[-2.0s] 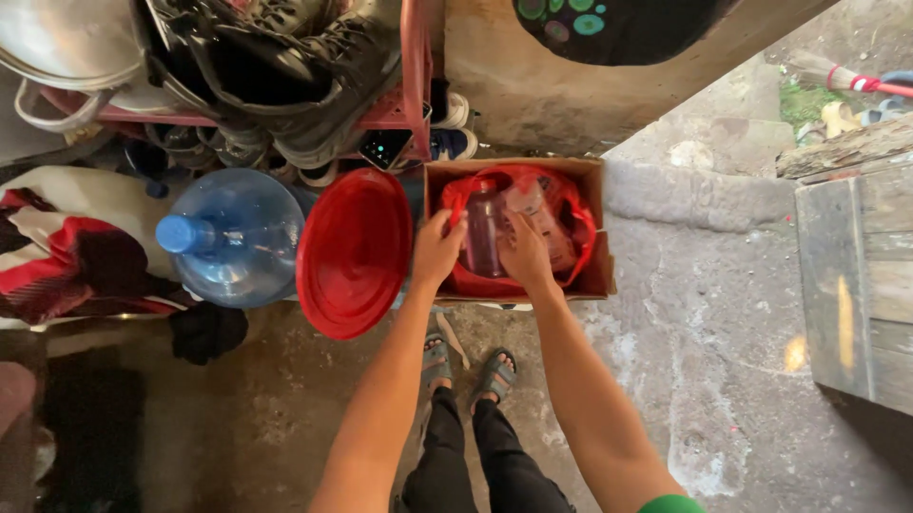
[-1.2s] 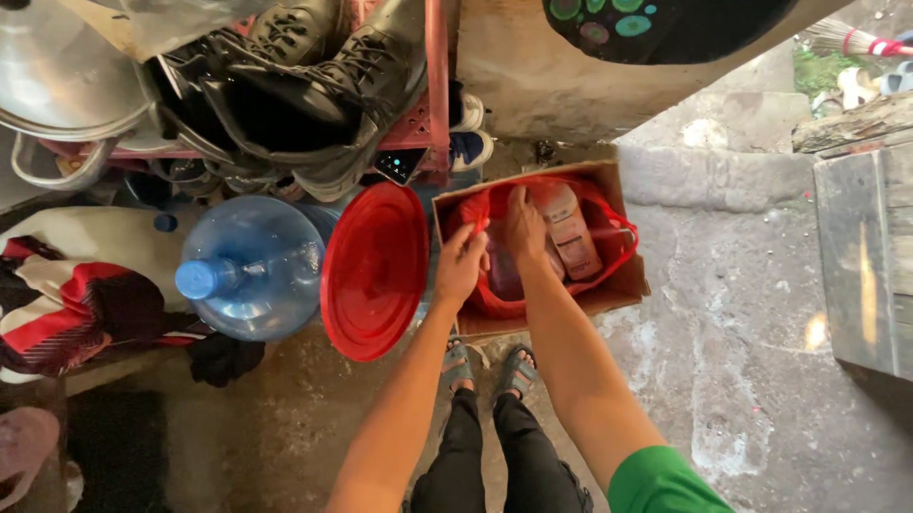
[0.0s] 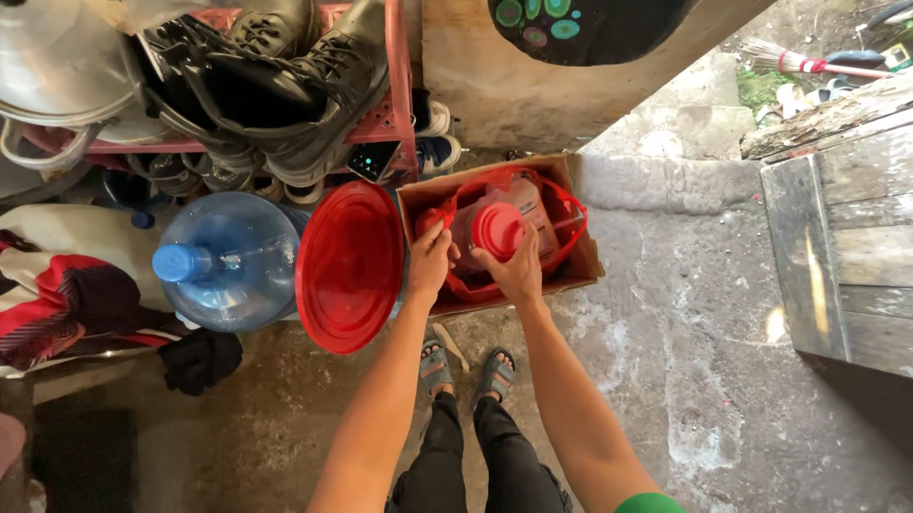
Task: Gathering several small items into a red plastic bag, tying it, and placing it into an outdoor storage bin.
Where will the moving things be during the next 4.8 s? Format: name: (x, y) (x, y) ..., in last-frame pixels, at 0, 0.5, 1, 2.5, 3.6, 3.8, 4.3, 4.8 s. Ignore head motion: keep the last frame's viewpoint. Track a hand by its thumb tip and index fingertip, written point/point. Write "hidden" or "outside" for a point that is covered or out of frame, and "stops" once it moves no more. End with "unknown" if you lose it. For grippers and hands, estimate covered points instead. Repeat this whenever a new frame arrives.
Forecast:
red plastic bag: (502, 231) (500, 232) (502, 230) (465, 231) (464, 231) (469, 231) (463, 231) (471, 232)
plastic jar with red cap: (498, 232) (497, 235) (482, 235) (450, 205) stops
left hand: (447, 231)/(453, 218) (444, 230)/(448, 216) (456, 231)/(456, 216) (472, 229)/(484, 238) (475, 254)/(474, 235) (477, 256)/(476, 231) (464, 244)/(465, 237) (472, 231)/(453, 221)
right hand: (477, 252)/(525, 218) (476, 249)/(517, 218) (460, 251)/(496, 218) (485, 243)/(486, 234) (482, 240)/(479, 244) (484, 232)/(485, 236) (485, 252)/(478, 220) (484, 249)/(481, 237)

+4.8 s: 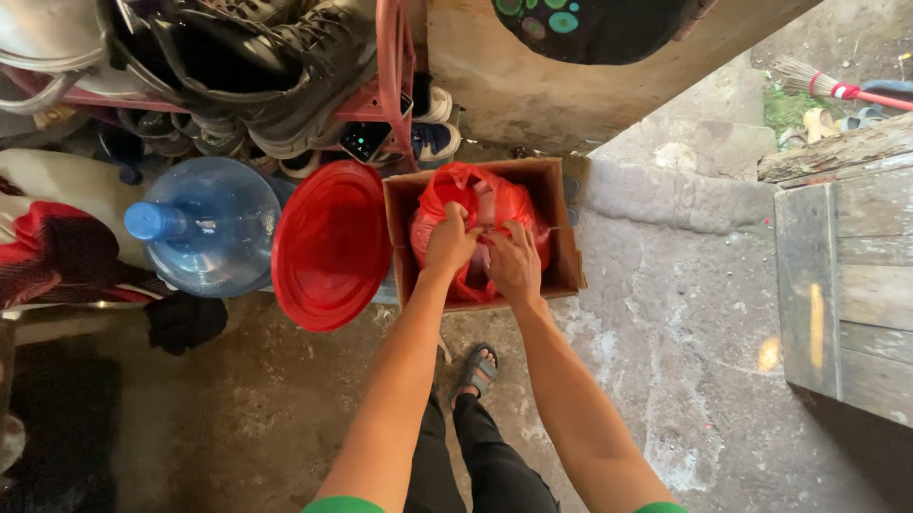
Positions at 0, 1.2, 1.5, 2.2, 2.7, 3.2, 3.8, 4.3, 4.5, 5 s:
left hand: (478, 227)/(460, 215) (478, 242)/(475, 237) (477, 244)/(469, 227) (475, 246)/(473, 244) (472, 235)/(470, 236) (486, 244)/(487, 238) (471, 231)/(466, 221) (476, 234)/(480, 221) (474, 239)/(475, 227) (491, 242)/(501, 231)
right hand: (488, 246)/(486, 234) (483, 250)/(480, 244) (503, 239)/(506, 240) (515, 243)/(519, 245) (493, 252)/(495, 248) (497, 241)/(497, 236) (498, 243)/(501, 237) (521, 229)/(520, 234) (526, 226)/(524, 232) (499, 244)/(502, 237)

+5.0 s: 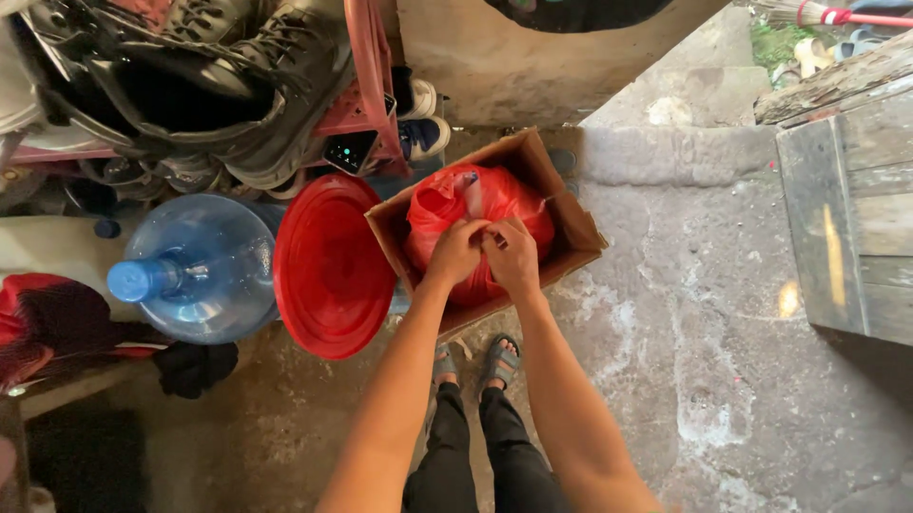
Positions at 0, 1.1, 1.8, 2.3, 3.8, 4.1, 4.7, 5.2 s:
left hand: (480, 236)/(488, 223) (471, 228)/(471, 230) (484, 233)/(483, 233) (480, 234)/(476, 236) (476, 227)/(482, 238) (476, 223)/(479, 234) (459, 235)/(464, 222) (422, 257)/(413, 248)

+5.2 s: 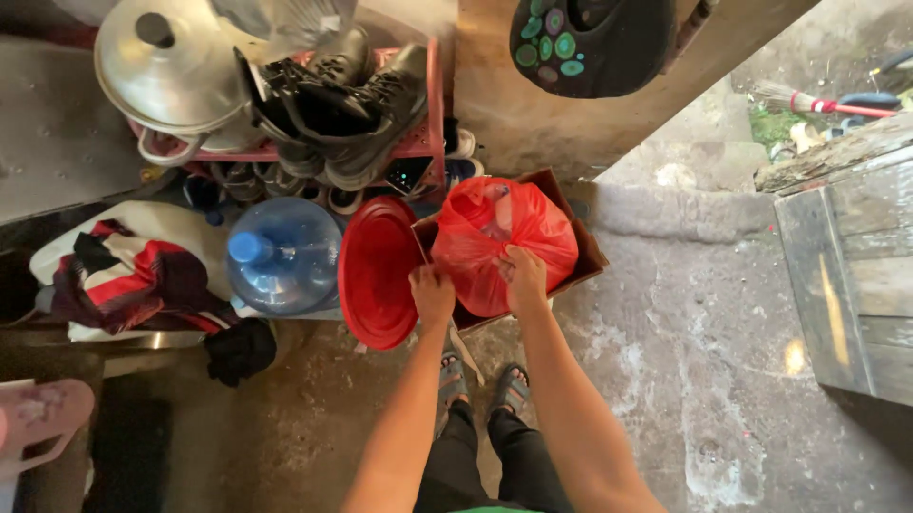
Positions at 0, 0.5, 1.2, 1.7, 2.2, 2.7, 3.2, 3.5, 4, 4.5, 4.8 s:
red plastic bag: (504, 242) (510, 247) (497, 233) (431, 239) (426, 239) (425, 246) (422, 247) (472, 265) (571, 293) (586, 313) (590, 302)
round red plastic lid: (381, 272) (381, 272) (381, 272) (330, 276) (347, 258) (343, 272) (332, 287) (321, 310) (338, 314) (413, 264) (450, 255)
open cardboard box: (509, 248) (514, 250) (491, 227) (491, 227) (491, 227) (491, 227) (491, 227) (491, 227) (491, 227) hidden hidden
left hand: (442, 272)/(435, 263) (447, 285)/(442, 258) (432, 265)/(427, 249) (348, 273)/(335, 263) (323, 293)/(319, 270) (321, 271)/(330, 261) (307, 286)/(312, 275) (305, 311)/(302, 287) (287, 282)/(267, 267) (345, 268)/(349, 267) (377, 266)/(381, 265)
right hand: (511, 247)/(505, 249) (520, 257)/(517, 263) (503, 236)/(503, 242) (419, 244)/(418, 245) (424, 246)/(422, 250) (427, 255)/(425, 259) (446, 253)/(446, 256) (504, 264)/(502, 268) (574, 287)/(571, 293) (615, 302)/(610, 302) (639, 296)/(635, 298)

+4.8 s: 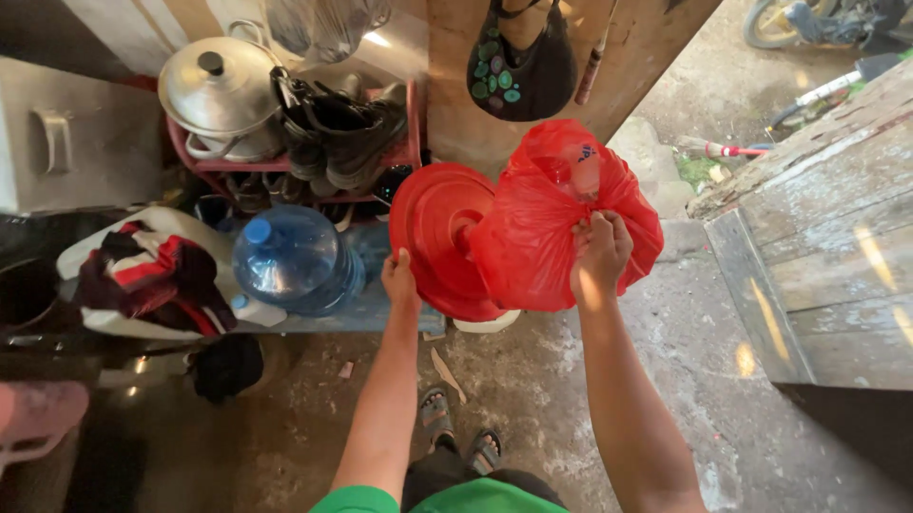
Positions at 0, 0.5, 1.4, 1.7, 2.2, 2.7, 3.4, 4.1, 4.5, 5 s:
red plastic bag: (566, 221) (525, 205) (511, 209) (502, 210) (481, 215) (466, 216) (474, 205) (473, 210) stops
left hand: (402, 248)/(404, 250) (427, 260)/(417, 264) (431, 248)/(421, 245) (440, 203)/(433, 190) (487, 214)/(488, 205) (464, 202)/(471, 195) (478, 197)/(484, 186) (484, 192)/(491, 195) (482, 187)/(473, 200) (485, 198)/(486, 201)
right hand: (598, 211)/(596, 212) (585, 203)/(585, 204) (536, 205)/(536, 204) (519, 200)/(515, 206) (498, 205)/(492, 214) (482, 213)/(481, 195) (499, 196)/(493, 176) (498, 188)/(494, 179) (499, 236)/(493, 233) (496, 204)/(493, 210)

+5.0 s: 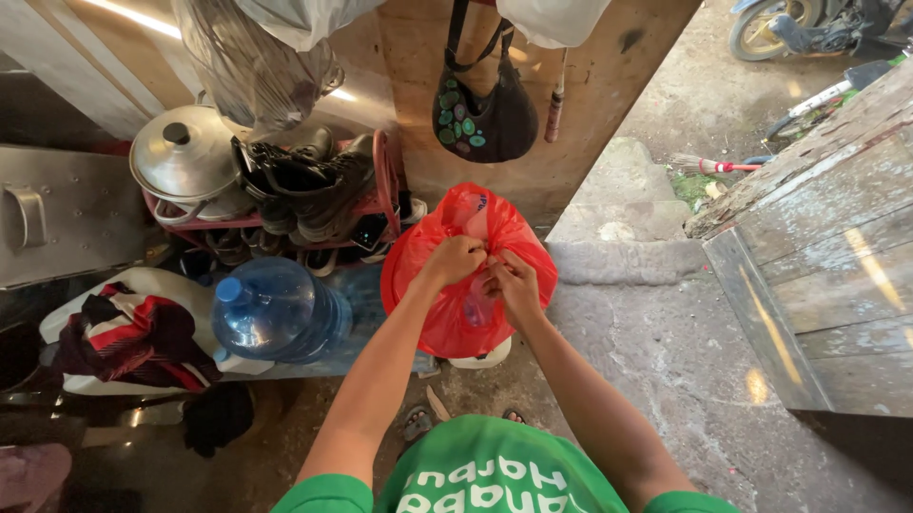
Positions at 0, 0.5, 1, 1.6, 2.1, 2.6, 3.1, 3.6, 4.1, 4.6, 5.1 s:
left hand: (481, 251)/(482, 252) (463, 253)/(462, 248) (449, 246)/(452, 239) (471, 252)/(475, 244) (478, 256)/(470, 259) (471, 254)/(471, 254) (477, 258)/(480, 268) (476, 248)/(480, 256) (479, 255)/(481, 256) stops
right hand: (492, 258)/(489, 264) (499, 267)/(510, 264) (509, 270)/(516, 267) (488, 251)/(494, 252) (487, 258)/(492, 259) (492, 266)/(492, 259) (486, 246)/(490, 249) (481, 270)/(485, 259) (490, 267)/(487, 257) (494, 262)/(493, 254) (495, 261)/(492, 252)

